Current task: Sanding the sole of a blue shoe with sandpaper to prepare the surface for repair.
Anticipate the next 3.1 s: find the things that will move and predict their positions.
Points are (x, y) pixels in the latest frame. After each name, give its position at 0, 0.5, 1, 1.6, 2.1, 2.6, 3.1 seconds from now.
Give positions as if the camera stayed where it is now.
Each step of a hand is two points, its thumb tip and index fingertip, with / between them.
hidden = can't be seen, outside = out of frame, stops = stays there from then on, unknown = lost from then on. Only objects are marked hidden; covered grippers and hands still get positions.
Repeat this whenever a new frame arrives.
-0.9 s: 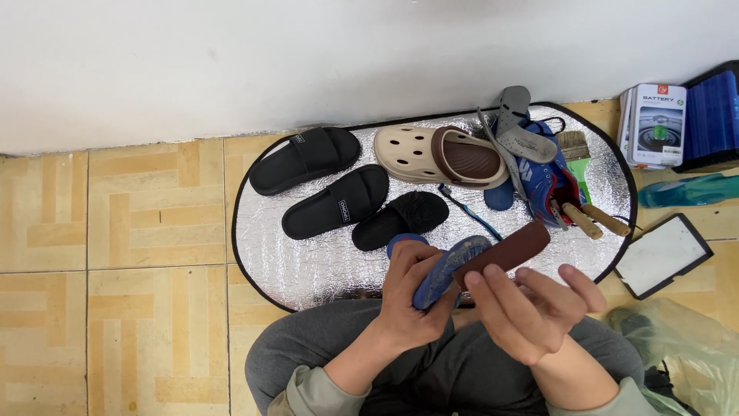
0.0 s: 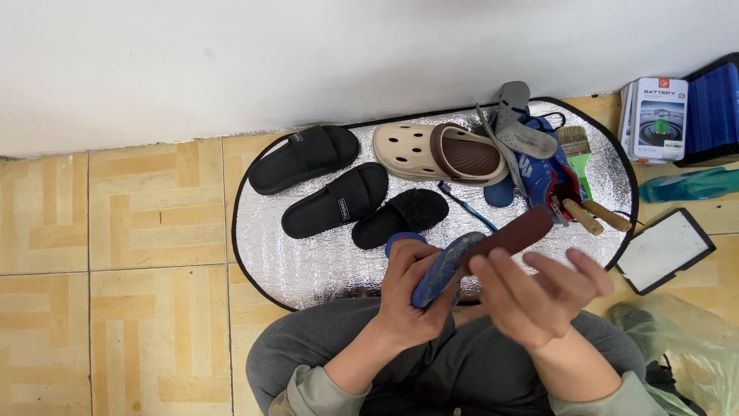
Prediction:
blue shoe with worn sole: (442, 269) (445, 269) (438, 258) (438, 253) (427, 250) (426, 257) (427, 268)
brown sandpaper strip: (510, 238) (499, 250) (501, 237) (498, 235) (495, 191) (479, 207) (479, 207)
left hand: (453, 282)/(449, 260) (454, 285)/(452, 257) (452, 271)/(450, 248) (454, 266)/(451, 246) (437, 260)/(426, 234) (443, 267)/(422, 229) (436, 274)/(424, 238)
right hand: (490, 257)/(472, 260) (466, 276)/(458, 274) (472, 252)/(463, 262) (479, 257)/(453, 257) (490, 190)/(493, 188) (565, 185)/(571, 182) (606, 209)/(615, 208)

